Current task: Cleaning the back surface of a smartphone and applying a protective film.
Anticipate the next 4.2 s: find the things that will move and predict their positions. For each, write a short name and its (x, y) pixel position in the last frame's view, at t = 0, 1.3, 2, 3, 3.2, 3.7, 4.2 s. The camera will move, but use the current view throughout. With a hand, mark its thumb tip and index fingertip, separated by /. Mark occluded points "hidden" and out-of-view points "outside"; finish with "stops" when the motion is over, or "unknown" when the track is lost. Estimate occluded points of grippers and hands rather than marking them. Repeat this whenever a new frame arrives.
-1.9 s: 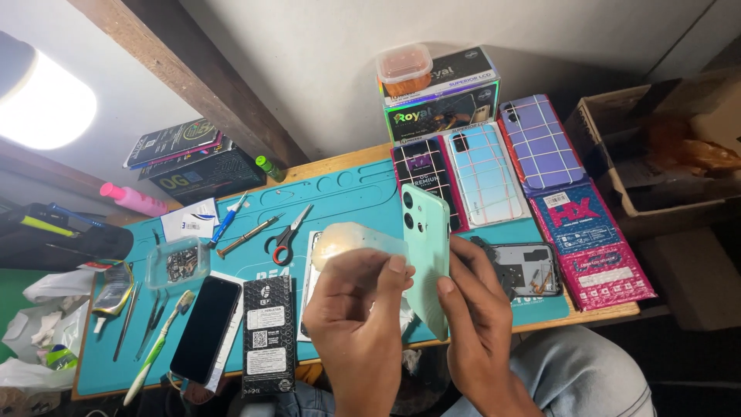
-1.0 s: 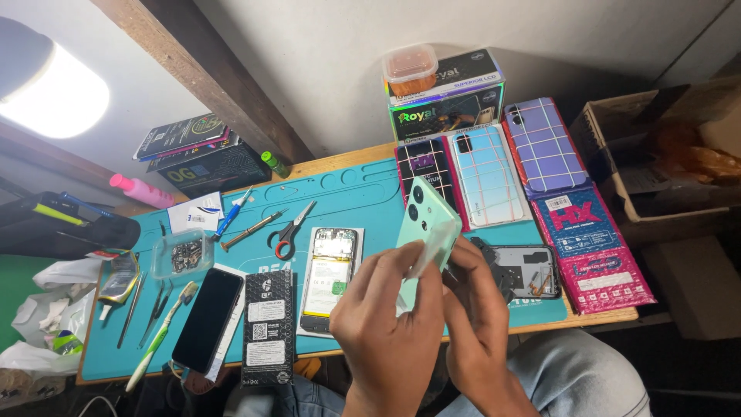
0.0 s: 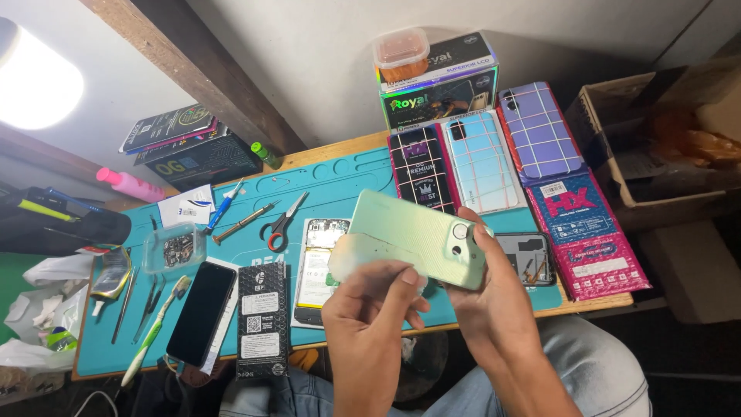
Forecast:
mint green smartphone: (417, 237) (436, 207) (427, 212) stops
translucent plastic sheet: (368, 256) (384, 233) (385, 233) (379, 236) stops
left hand: (410, 272)/(412, 272) (393, 266)/(397, 266) (396, 265)/(399, 270) (395, 266)/(397, 265) (397, 264)/(399, 263) (397, 268)/(399, 268) (397, 267)/(400, 271)
right hand: (482, 230)/(461, 212) (455, 242)/(449, 210) (452, 243)/(445, 209) (449, 245)/(445, 215) (448, 244)/(444, 211) (443, 248)/(437, 216) (443, 249)/(445, 217)

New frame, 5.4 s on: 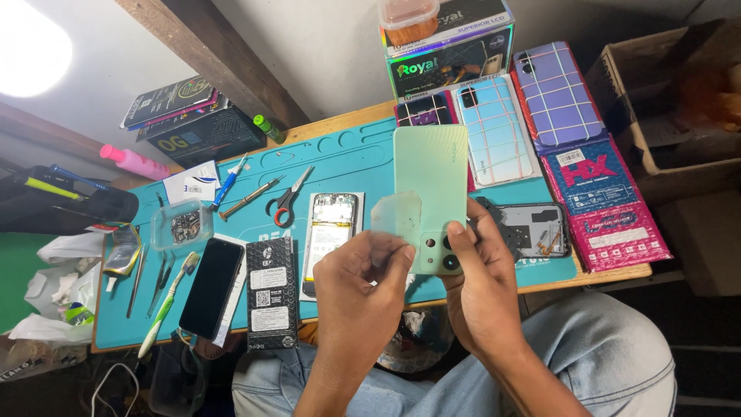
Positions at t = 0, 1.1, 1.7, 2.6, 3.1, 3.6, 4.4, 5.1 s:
mint green smartphone: (431, 199) (429, 197) (419, 201) (417, 198) (430, 208) (433, 218) (361, 224) (305, 255)
translucent plastic sheet: (396, 225) (390, 219) (382, 225) (374, 221) (381, 228) (383, 237) (326, 252) (265, 286)
left hand: (408, 248)/(412, 255) (398, 248)/(399, 258) (397, 251)/(400, 251) (395, 246)/(396, 251) (401, 260)/(401, 265) (401, 269)/(402, 271) (351, 278)/(348, 275) (290, 310)/(294, 308)
right hand: (454, 224)/(452, 196) (452, 222)/(449, 198) (441, 228)/(434, 205) (454, 219)/(434, 202) (452, 227)/(442, 215) (438, 247)/(431, 231) (395, 233)/(384, 224) (334, 254)/(324, 249)

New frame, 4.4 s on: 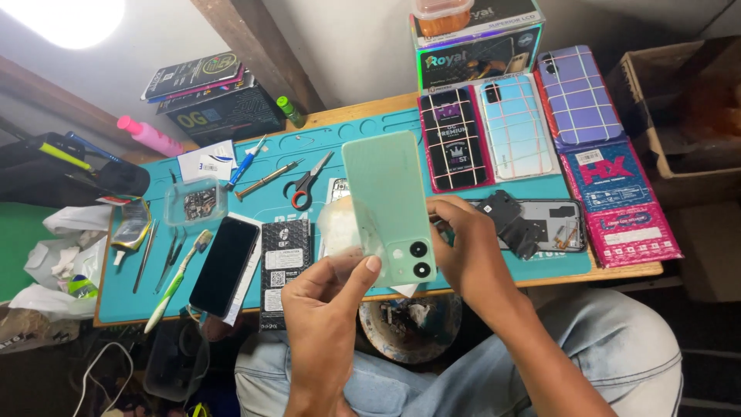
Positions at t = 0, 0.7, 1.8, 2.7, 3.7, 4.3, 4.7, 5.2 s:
mint green smartphone: (388, 208) (331, 235) (247, 273) (256, 267) (329, 221) (408, 207) (362, 216) (361, 230)
translucent plastic sheet: (351, 234) (291, 264) (199, 315) (205, 304) (304, 243) (381, 229) (328, 232) hidden
small pink bottle: (154, 139) (154, 139) (154, 139) (154, 139) (154, 139) (167, 132) (160, 170) (383, 262)
pink bottle cap: (127, 124) (127, 124) (127, 124) (127, 124) (127, 124) (147, 120) (101, 162) (345, 255)
left hand: (375, 261)/(371, 258) (316, 288)/(319, 286) (224, 332)/(225, 339) (224, 333)/(232, 336) (141, 261)/(150, 267) (178, 135)/(148, 124) (148, 170)/(127, 156) (350, 281)/(326, 278)
right hand: (417, 221)/(406, 212) (362, 235)/(348, 232) (255, 275)/(249, 269) (273, 272)/(262, 273) (326, 187)/(295, 184) (423, 193)/(419, 203) (380, 208)/(378, 172) (400, 234)/(391, 222)

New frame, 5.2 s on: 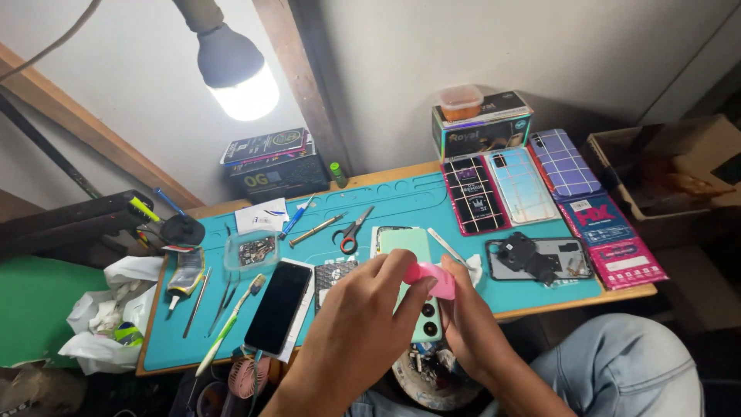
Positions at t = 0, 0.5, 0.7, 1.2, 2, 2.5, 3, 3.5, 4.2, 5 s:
mint green smartphone: (410, 261) (420, 292) (410, 286) (387, 295) (367, 304) (388, 283) (485, 262) (501, 258) (493, 262) (500, 262)
translucent plastic sheet: hidden hidden hidden (366, 310) (345, 318) (351, 287) (445, 262) (458, 253) (454, 255) (461, 257)
small pink bottle: (438, 281) (454, 284) (446, 284) (418, 283) (407, 288) (409, 299) (416, 303) (418, 304) (422, 300) (420, 289)
pink bottle cap: (411, 272) (437, 273) (424, 268) (321, 272) (200, 316) stops
left hand: (430, 283)/(408, 283) (435, 270)/(366, 320) (442, 285)/(381, 327) (341, 260)/(321, 298) (207, 316)/(195, 301) (414, 316)/(388, 287) (424, 316)/(410, 284) (430, 317)/(420, 284) (428, 311)/(425, 281) (430, 302)/(419, 268)
right hand: (446, 260)/(432, 255) (461, 260)/(445, 266) (450, 258)/(437, 261) (424, 262)/(414, 278) (405, 273)/(398, 310) (435, 267)/(404, 298) (500, 264)/(499, 237) (509, 262)/(510, 232) (504, 266)/(505, 239) (515, 267)/(510, 241)

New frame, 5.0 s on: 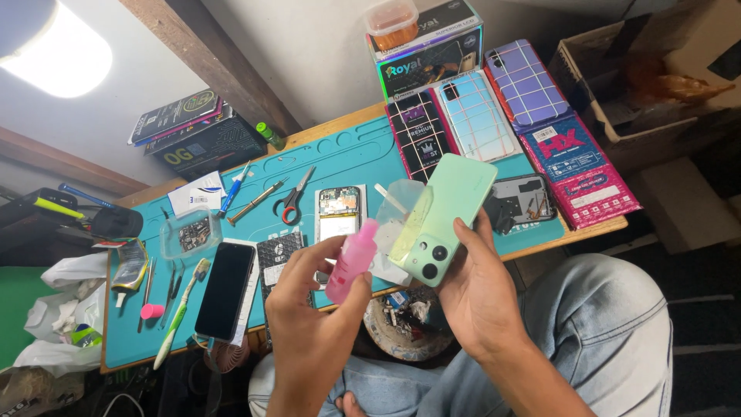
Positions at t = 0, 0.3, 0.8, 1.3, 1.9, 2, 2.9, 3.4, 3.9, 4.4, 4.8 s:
mint green smartphone: (445, 219) (472, 216) (488, 209) (450, 229) (451, 218) (453, 219) (462, 220) (463, 223) stops
translucent plastic sheet: (401, 219) (426, 216) (443, 206) (410, 225) (412, 222) (415, 223) (430, 228) (431, 231) (428, 232) (428, 239) (425, 245)
small pink bottle: (352, 264) (350, 186) (375, 160) stops
left hand: (362, 278)/(349, 241) (364, 196)/(344, 172) (376, 174)/(345, 147) (398, 247)/(405, 254) (418, 250)/(418, 258) (422, 251)/(425, 263) (436, 253)/(441, 271) (439, 256)/(443, 271) (437, 256)/(441, 269) (439, 265)/(441, 279) (440, 270)/(443, 282)
right hand: (458, 224)/(456, 192) (485, 221)/(484, 185) (511, 206)/(498, 174) (486, 209)/(434, 198) (483, 189)/(423, 193) (484, 193)/(427, 196) (498, 195)/(436, 194) (499, 198)/(444, 195) (492, 202)/(438, 200) (489, 203)/(445, 200) (496, 204)/(447, 206)

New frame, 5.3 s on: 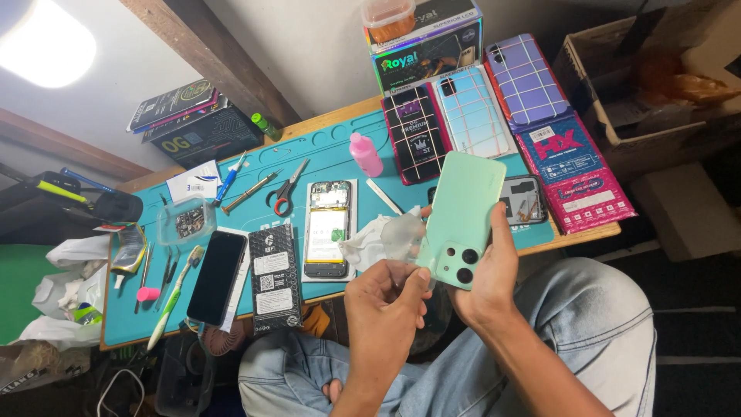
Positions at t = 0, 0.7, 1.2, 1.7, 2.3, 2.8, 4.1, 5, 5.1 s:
mint green smartphone: (461, 220) (459, 224) (467, 218) (460, 219) (458, 221) (448, 224) (428, 239) (439, 226) (438, 227)
translucent plastic sheet: (404, 246) (411, 252) (402, 251) (411, 250) (414, 248) (412, 236) (433, 240) (424, 233) (430, 230)
left hand: (426, 269)/(428, 278) (431, 267)/(433, 272) (434, 271)/(435, 278) (424, 267)/(426, 268) (424, 264)/(423, 271) (420, 253)/(422, 260) (422, 258)/(427, 256) (424, 256)/(428, 260) (426, 254)/(429, 264)
right hand: (500, 202)/(435, 199) (494, 208)/(438, 204) (505, 202)/(440, 201) (497, 200)/(433, 199) (491, 202)/(437, 196) (481, 205)/(434, 201) (452, 209)/(425, 231) (472, 203)/(430, 204) (469, 204)/(424, 208)

